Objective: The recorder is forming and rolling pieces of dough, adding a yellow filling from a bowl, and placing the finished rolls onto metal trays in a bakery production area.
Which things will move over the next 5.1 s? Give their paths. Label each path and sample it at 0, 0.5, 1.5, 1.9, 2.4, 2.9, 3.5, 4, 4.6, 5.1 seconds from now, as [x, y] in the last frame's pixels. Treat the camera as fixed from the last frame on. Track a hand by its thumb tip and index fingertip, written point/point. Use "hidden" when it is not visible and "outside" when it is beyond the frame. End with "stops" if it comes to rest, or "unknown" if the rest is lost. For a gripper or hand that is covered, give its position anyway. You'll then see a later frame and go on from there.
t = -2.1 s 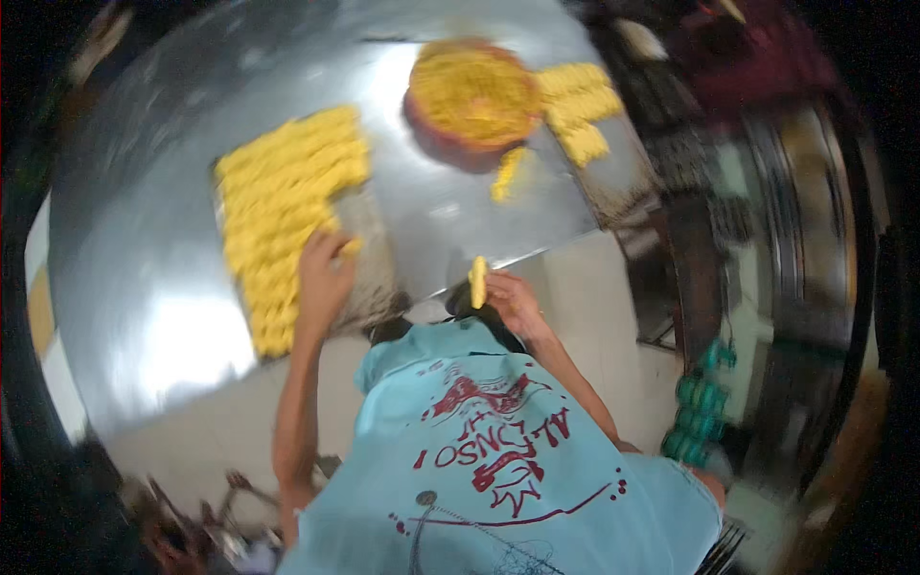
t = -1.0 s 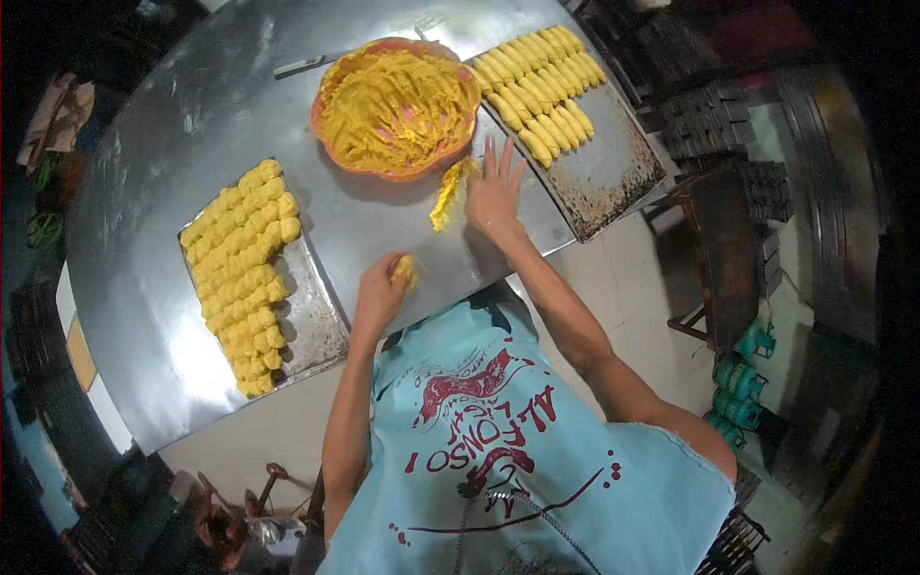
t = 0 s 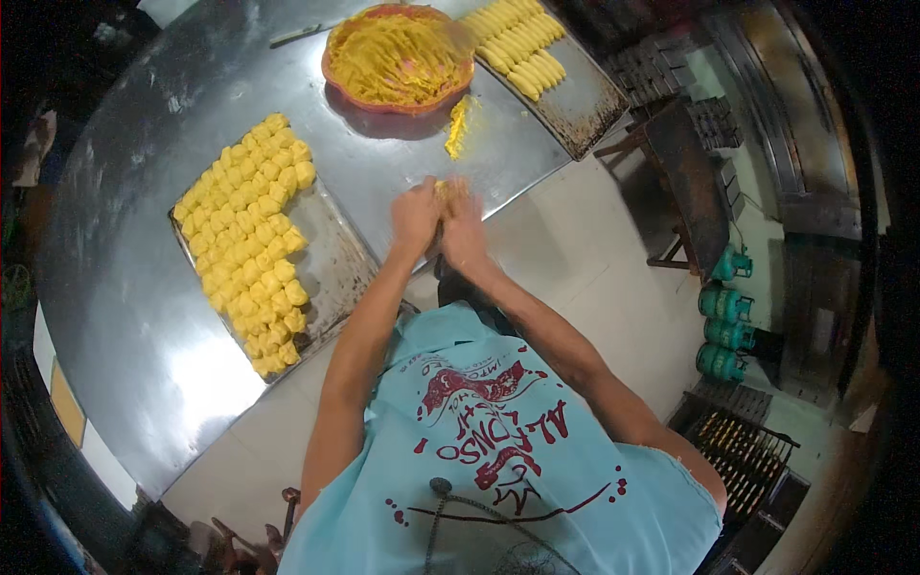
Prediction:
yellow dough piece: [441, 190] [442, 200] [418, 195] [420, 205] [419, 210] [422, 201] [430, 211] [435, 214] [428, 209] [440, 210]
left hand: [436, 190]/[428, 191] [413, 209]/[411, 202] [398, 174]/[403, 168] [397, 189]/[402, 181] [400, 190]/[403, 185] [406, 182]/[404, 179] [431, 212]/[430, 185] [432, 208]/[415, 181] [435, 219]/[421, 188] [453, 224]/[436, 198]
right hand: [462, 214]/[458, 188] [484, 185]/[475, 158] [453, 218]/[426, 198] [442, 107]/[431, 95] [432, 79]/[420, 76] [458, 216]/[436, 193] [475, 239]/[448, 220] [481, 236]/[453, 218] [502, 221]/[481, 203] [506, 219]/[491, 201]

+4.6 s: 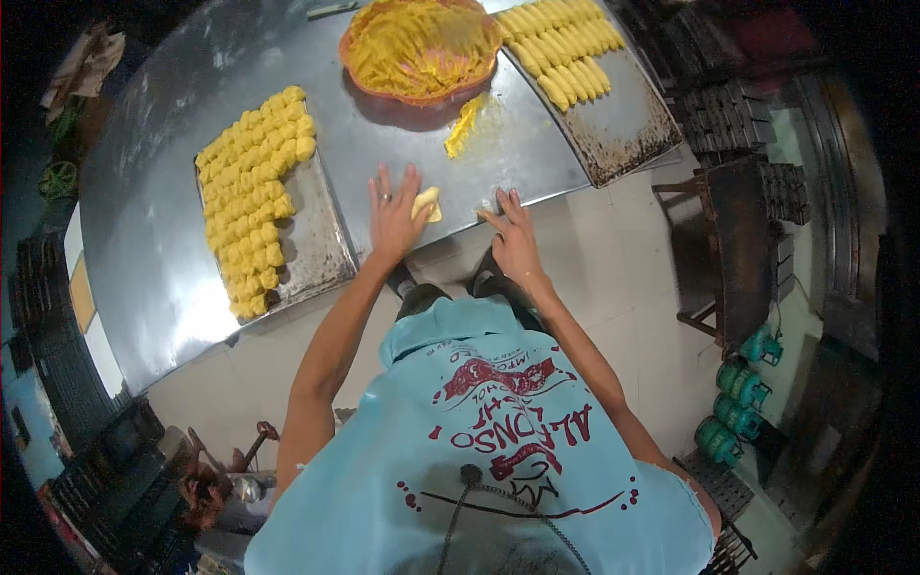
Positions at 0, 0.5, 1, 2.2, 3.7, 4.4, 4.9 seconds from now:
yellow dough piece: [427, 204] [438, 208] [531, 196] hidden hidden hidden hidden
yellow dough piece: hidden hidden hidden [268, 248] [429, 186] [429, 190] [407, 202]
left hand: [432, 216]/[426, 182] [447, 225]/[436, 195] [514, 215]/[506, 160] [289, 259]/[280, 250] [414, 185]/[417, 174] [402, 190]/[401, 181] [395, 185]/[399, 175]
right hand: [502, 236]/[483, 212] [505, 236]/[494, 212] [541, 186]/[536, 188] [582, 196]/[581, 184] [442, 207]/[435, 180] [482, 176]/[468, 147] [444, 64]/[431, 57]

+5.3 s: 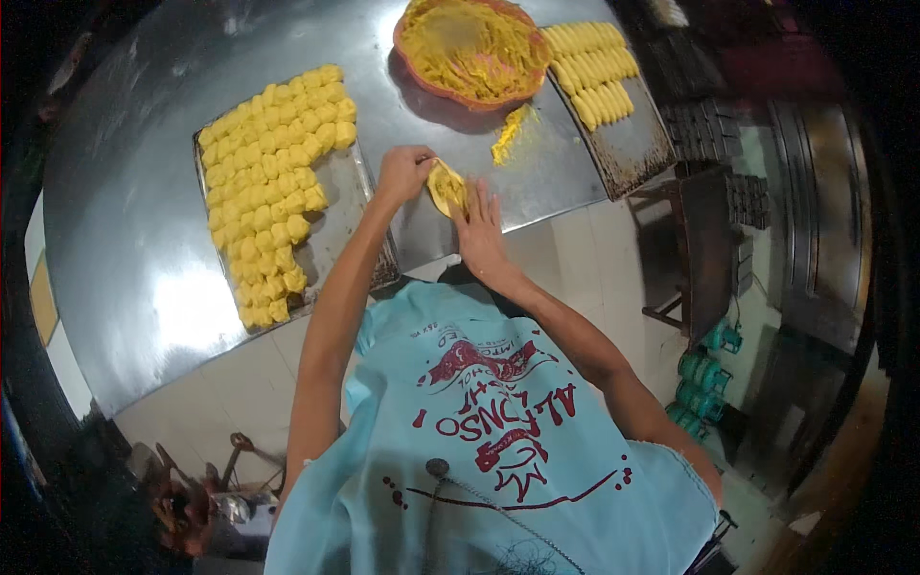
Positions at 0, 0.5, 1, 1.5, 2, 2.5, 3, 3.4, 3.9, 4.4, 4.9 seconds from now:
yellow dough piece: [447, 190] [461, 205] [450, 201] [455, 202] [478, 225] [460, 225] [653, 99] [617, 103] hidden hidden hidden
yellow dough piece: hidden hidden hidden hidden hidden [294, 219] [409, 231] [414, 243] [418, 218] [456, 184] [478, 191]
left hand: [434, 162]/[435, 157] [461, 201]/[460, 179] [452, 198]/[451, 169] [458, 211]/[458, 178] [477, 242]/[470, 221] [308, 233]/[307, 222] [405, 229]/[402, 219] [413, 245]/[408, 233] [414, 222]/[421, 213] [455, 183]/[458, 181] [469, 186]/[461, 180]
right hand: [470, 216]/[461, 191] [485, 242]/[470, 217] [546, 185]/[550, 165] [546, 180]/[553, 162] [528, 205]/[530, 194] [468, 219]/[463, 220] [651, 105]/[653, 101] [617, 104]/[619, 103] [519, 169]/[521, 142] [497, 182]/[500, 156] [480, 208]/[480, 181]

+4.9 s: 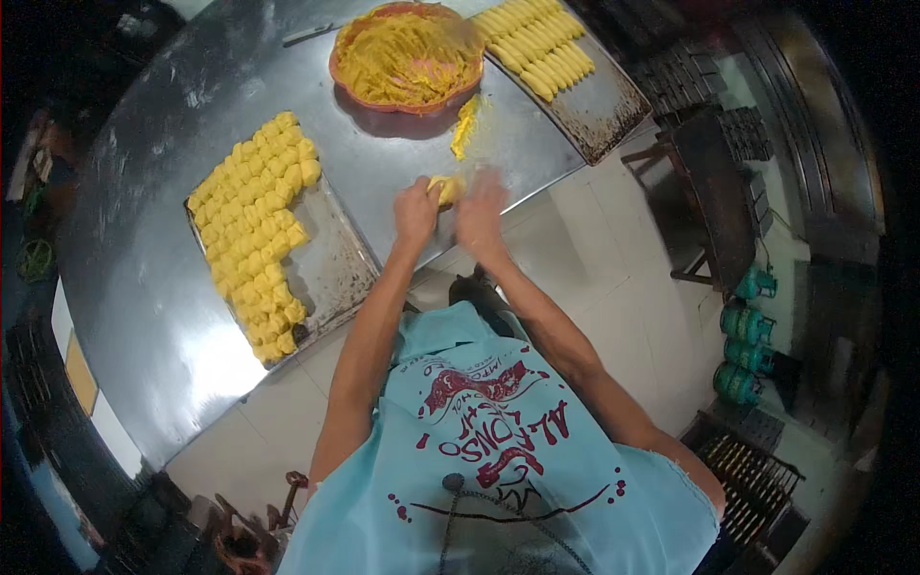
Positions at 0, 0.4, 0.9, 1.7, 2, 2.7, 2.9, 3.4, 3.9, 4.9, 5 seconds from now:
yellow dough piece: [446, 190] [433, 191] [431, 193] [425, 197] [423, 195] [424, 204] [434, 208] [442, 207] [457, 224] [570, 111] [602, 61]
yellow dough piece: hidden hidden hidden hidden hidden hidden hidden hidden hidden [284, 324] [307, 301]
left hand: [435, 188]/[426, 184] [419, 181]/[410, 182] [405, 195]/[398, 195] [405, 180]/[408, 177] [400, 179]/[403, 174] [422, 207]/[420, 184] [418, 192]/[403, 170] [443, 210]/[429, 180] [459, 238]/[443, 214] [287, 325]/[284, 319] [300, 314]/[294, 303]
right hand: [453, 205]/[445, 179] [449, 210]/[446, 182] [452, 206]/[436, 182] [449, 116]/[432, 95] [455, 214]/[440, 194] [496, 191]/[479, 173] [504, 168]/[497, 146] [504, 166]/[498, 143] [484, 200]/[487, 183] [574, 109]/[571, 104] [597, 65]/[599, 58]

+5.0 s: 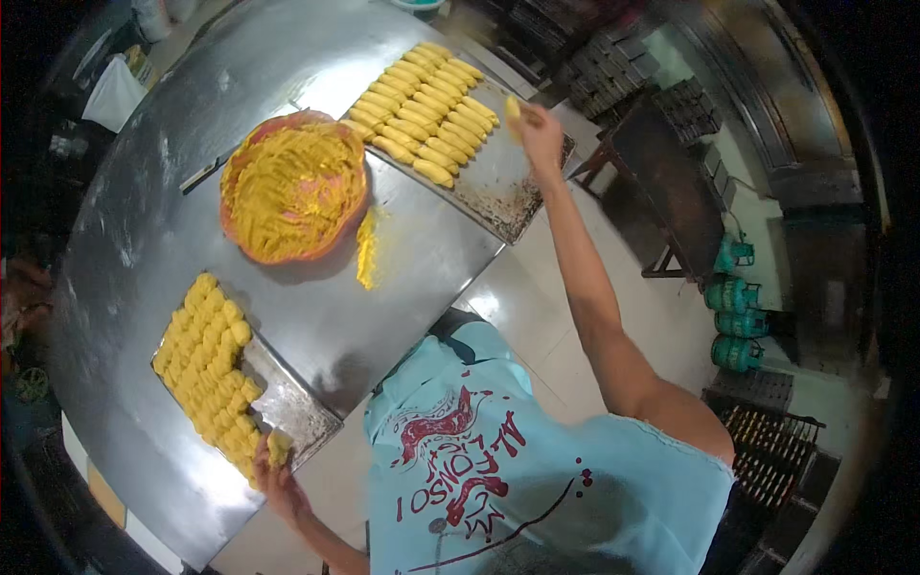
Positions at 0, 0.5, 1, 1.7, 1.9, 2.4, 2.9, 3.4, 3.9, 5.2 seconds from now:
yellow dough piece: [513, 116] [477, 100] hidden hidden hidden hidden hidden hidden hidden hidden
yellow dough piece: [276, 447] [359, 420] [365, 302] [377, 299] [377, 305] [363, 312] [379, 335] [355, 321] [352, 325] [373, 328]
left hand: [273, 460]/[266, 450] [357, 419]/[350, 407] [357, 298]/[359, 290] [364, 301]/[360, 289] [360, 306]/[352, 300] [341, 319]/[336, 311] [353, 327]/[353, 321] [333, 307]/[334, 297] [325, 320]/[328, 309] [364, 324]/[353, 301]
right hand: [508, 124]/[509, 112] [481, 109]/[475, 99] [389, 273]/[380, 244] [391, 309]/[380, 287] [399, 306]/[393, 281] [393, 319]/[372, 301] [306, 193]/[288, 190] [386, 333]/[359, 317] [341, 240]/[326, 223] [413, 318]/[388, 309]

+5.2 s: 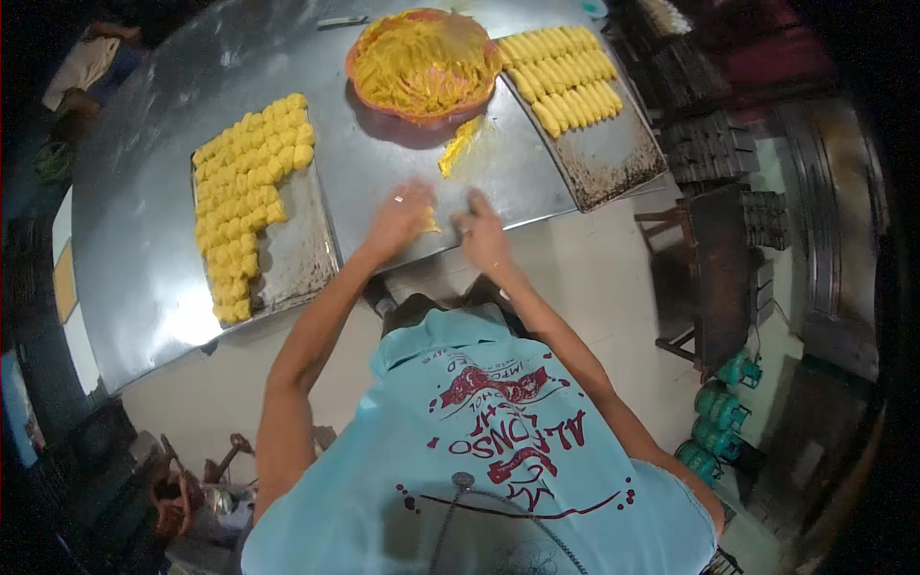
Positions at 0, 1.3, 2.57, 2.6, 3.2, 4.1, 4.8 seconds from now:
yellow dough piece: [427, 220] [449, 238] [619, 93] [616, 96] hidden hidden hidden
yellow dough piece: hidden hidden [385, 245] [387, 245] [405, 206] [434, 199] [433, 201]
left hand: [422, 212]/[424, 186] [448, 253]/[441, 228] [380, 248]/[381, 239] [381, 250]/[382, 240] [404, 214]/[411, 203] [425, 193]/[427, 187] [417, 193]/[414, 190]
right hand: [467, 231]/[449, 211] [486, 227]/[489, 213] [628, 89]/[633, 86] [621, 94]/[624, 91] [486, 166]/[483, 136] [443, 216]/[448, 194] [446, 220]/[442, 191]

